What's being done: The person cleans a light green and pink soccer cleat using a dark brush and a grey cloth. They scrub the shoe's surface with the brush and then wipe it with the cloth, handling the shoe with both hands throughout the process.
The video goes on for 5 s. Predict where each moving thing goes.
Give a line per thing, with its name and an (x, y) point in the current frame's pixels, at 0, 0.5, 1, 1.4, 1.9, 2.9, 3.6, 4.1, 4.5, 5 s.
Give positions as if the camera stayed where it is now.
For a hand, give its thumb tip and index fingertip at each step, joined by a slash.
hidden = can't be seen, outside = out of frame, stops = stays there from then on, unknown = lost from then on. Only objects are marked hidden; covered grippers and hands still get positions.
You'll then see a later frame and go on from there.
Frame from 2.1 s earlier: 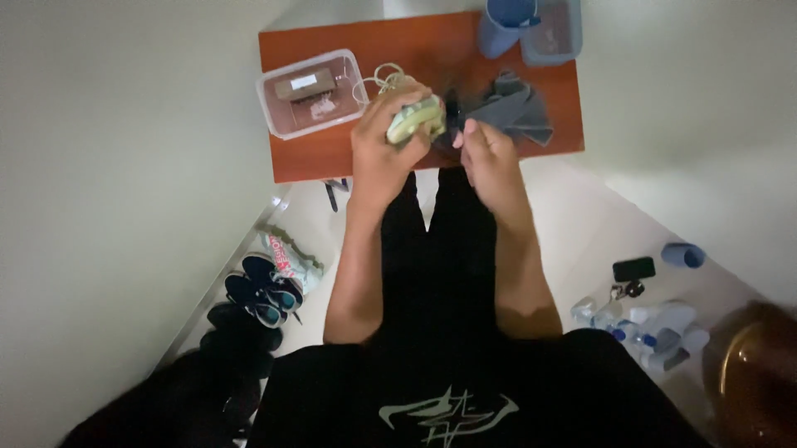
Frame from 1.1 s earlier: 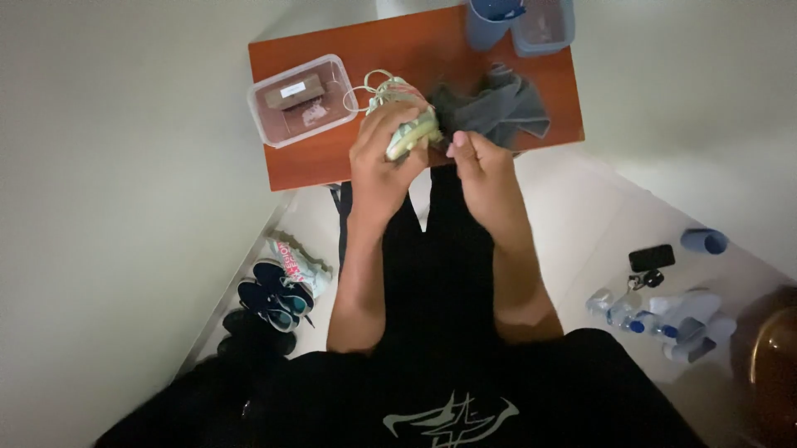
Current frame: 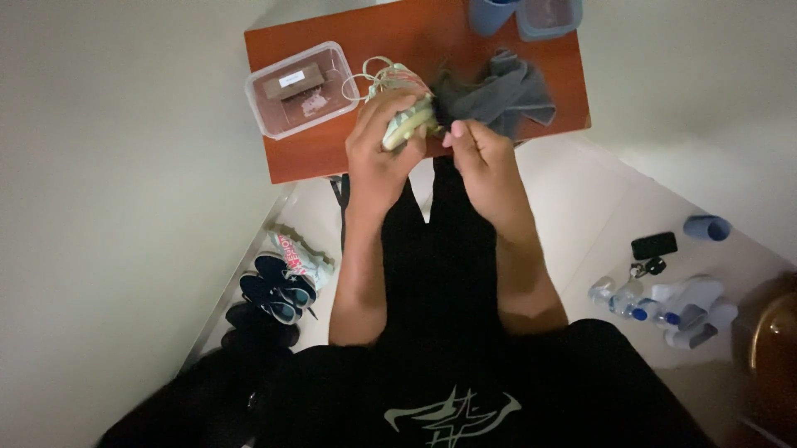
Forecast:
dark thin-handled brush: (447, 128) (455, 126) (454, 127) (456, 124) (462, 118) (452, 122) (444, 134) (449, 125) (441, 130) (445, 123)
left hand: (421, 121)/(411, 93) (433, 124)/(423, 98) (431, 123)/(421, 98) (432, 122)/(422, 97) (436, 124)/(431, 101) (422, 125)/(415, 101) (435, 132)/(426, 113) (427, 130)/(420, 109) (422, 127)/(414, 108) (412, 127)/(400, 105)
right hand: (459, 121)/(444, 149) (466, 119)/(450, 146) (467, 117)/(449, 149) (468, 117)/(452, 142) (473, 112)/(465, 145) (463, 115)/(455, 146) (453, 136)/(445, 159) (458, 126)/(462, 154) (450, 124)/(445, 158) (458, 117)/(444, 147)

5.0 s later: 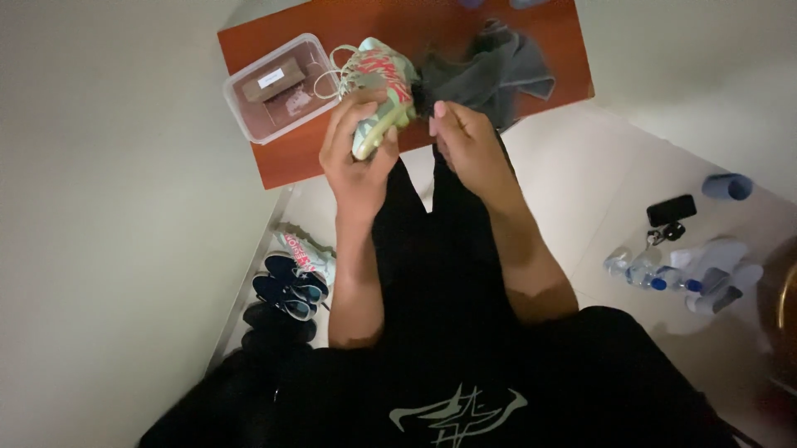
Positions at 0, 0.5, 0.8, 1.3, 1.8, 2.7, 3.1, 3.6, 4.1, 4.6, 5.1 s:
light green and pink soccer cleat: (380, 93) (380, 92) (380, 92) (391, 89) (389, 88) (381, 92) (370, 93) (363, 106) (365, 92) (381, 51) (397, 25)
dark thin-handled brush: (430, 113) (427, 117) (432, 115) (415, 149) (416, 145) (429, 122) (420, 36) (298, 74) (299, 101) stops
grey cloth: (489, 77) (489, 77) (489, 77) (489, 77) (489, 77) (489, 77) (489, 77) (489, 77) (489, 77) (489, 77) (474, 67)
left hand: (392, 124)/(375, 103) (399, 124)/(382, 102) (403, 126)/(385, 104) (423, 128)/(406, 103) (412, 135)/(406, 109) (397, 133)/(389, 114) (408, 155)/(392, 132) (406, 177)/(398, 159) (414, 164)/(392, 141) (423, 107)/(406, 78) (432, 75)/(417, 51)
right hand: (443, 105)/(432, 138) (433, 115)/(428, 148) (443, 107)/(432, 142) (420, 150)/(436, 176) (423, 146)/(437, 165) (435, 119)/(437, 143) (419, 31)/(432, 38) (310, 69)/(325, 73) (310, 65)/(318, 69) (442, 3)/outside (506, 52)/(506, 47)

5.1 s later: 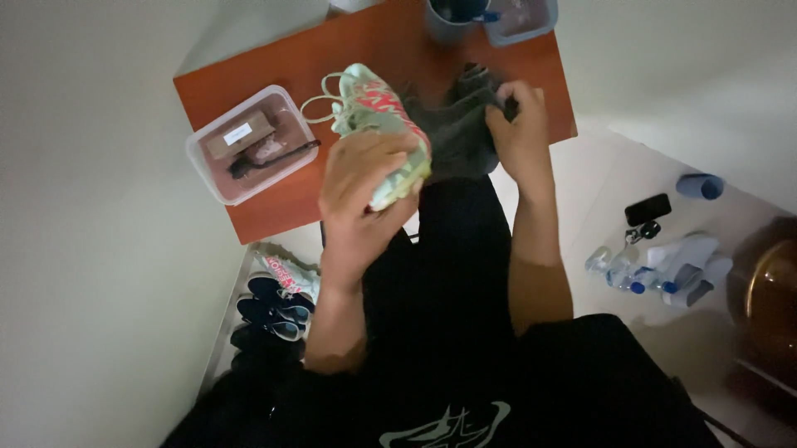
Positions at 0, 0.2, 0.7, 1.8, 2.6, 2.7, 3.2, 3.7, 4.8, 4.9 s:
light green and pink soccer cleat: (384, 131) (380, 130) (371, 130) (377, 137) (369, 153) (369, 153) (366, 164) (339, 201) (329, 203) (333, 190)
dark thin-handled brush: (274, 158) (274, 158) (274, 158) (274, 158) (274, 158) (274, 158) (274, 158) (274, 158) (294, 131) (288, 125)
left hand: (423, 176)/(408, 162) (409, 168)/(395, 148) (405, 170)/(389, 139) (423, 181)/(409, 144) (425, 188)/(415, 159) (426, 185)/(413, 159) (423, 197)/(404, 173) (380, 266)/(352, 247) (341, 268)/(310, 262) (340, 257)/(312, 248)
right hand: (493, 108)/(493, 104) (486, 109)/(492, 109) (445, 171)/(449, 174) (438, 162)/(434, 140) (454, 168)/(442, 142) (449, 158)/(441, 133) (481, 106)/(468, 98) (400, 106)/(388, 97) (298, 110)/(330, 118) (297, 113)/(326, 116)

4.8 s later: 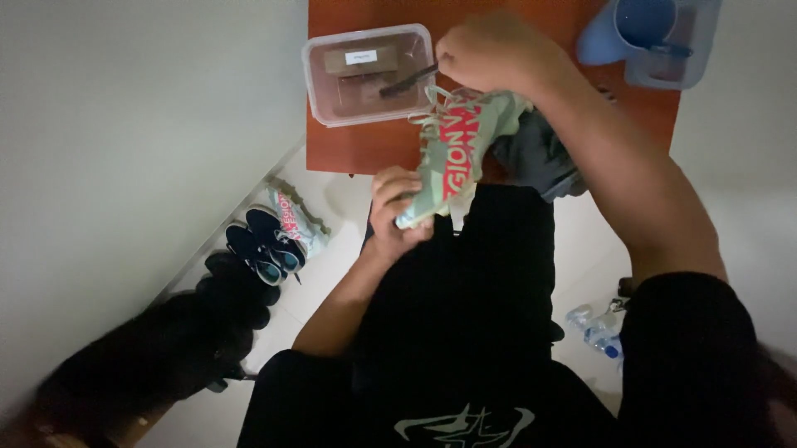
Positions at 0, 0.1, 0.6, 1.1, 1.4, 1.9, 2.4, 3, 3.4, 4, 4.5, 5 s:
light green and pink soccer cleat: (456, 152) (455, 143) (480, 98) (490, 94) (488, 92) (488, 89) (489, 92) (488, 91) (487, 90) (491, 93) (481, 92) (489, 93)
dark thin-handled brush: (423, 73) (426, 65) (535, 117) (493, 140) (488, 140) (494, 140) (493, 141) (499, 130) (495, 134) (498, 140) (492, 137) (499, 136)
left hand: (435, 218)/(412, 200) (431, 208)/(409, 190) (419, 176)/(414, 152) (459, 157)/(447, 123) (459, 158)/(447, 123) (457, 156)/(447, 122) (461, 153)/(452, 118) (462, 152)/(453, 119) (466, 154)/(454, 118) (465, 156)/(453, 121) (455, 161)/(449, 118) (462, 160)/(454, 117)
right hand: (445, 55)/(465, 76) (449, 57)/(467, 73) (547, 127)/(527, 122) (502, 136)/(511, 151) (500, 135)/(500, 149) (511, 133)/(512, 151) (508, 134)/(502, 140) (518, 126)/(510, 127) (515, 128)/(505, 134) (510, 135)/(507, 148) (506, 133)/(512, 155) (517, 131)/(516, 151)

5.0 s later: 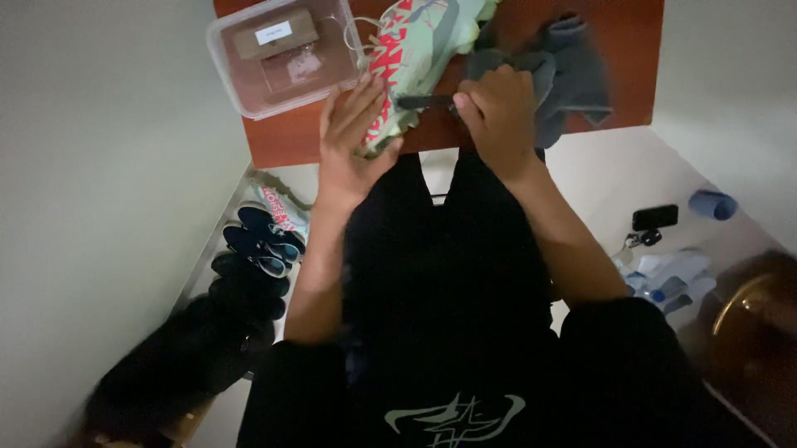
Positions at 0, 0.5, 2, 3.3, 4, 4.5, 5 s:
dark thin-handled brush: (443, 101) (458, 89) (451, 107) (429, 118) (448, 100) (441, 109) (461, 84)
left hand: (405, 138)/(385, 90) (409, 127)/(394, 88) (412, 130)/(394, 94) (415, 129)/(390, 93) (409, 132)/(391, 96) (412, 131)/(399, 77) (407, 130)/(399, 78)
right hand: (459, 92)/(469, 113) (474, 84)/(476, 104) (455, 102)/(468, 112) (430, 117)/(450, 121) (455, 96)/(474, 106) (446, 99)/(462, 116) (480, 68)/(491, 103)

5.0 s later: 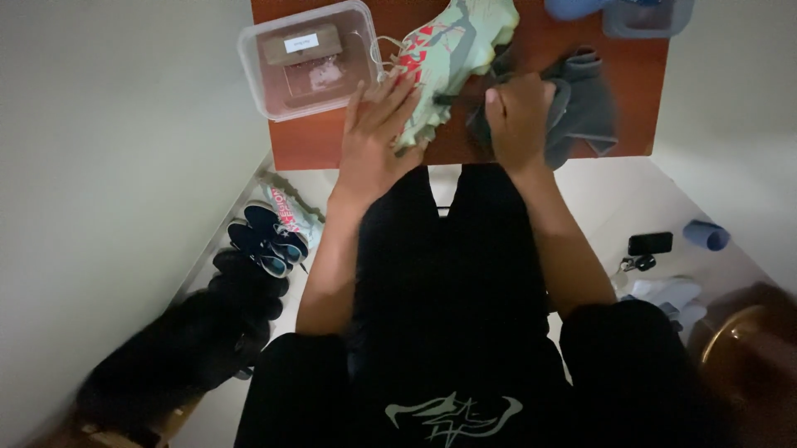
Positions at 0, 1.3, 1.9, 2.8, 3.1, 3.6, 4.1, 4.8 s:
dark thin-handled brush: (476, 100) (459, 121) (461, 121) (458, 116) (450, 120) (463, 110) (465, 121) (466, 120)
right hand: (494, 86)/(502, 119) (467, 112)/(482, 132) (471, 110)/(481, 125) (464, 111)/(474, 119) (454, 119)/(469, 126) (473, 105)/(480, 109) (479, 111)/(485, 127) (479, 108)/(488, 130)

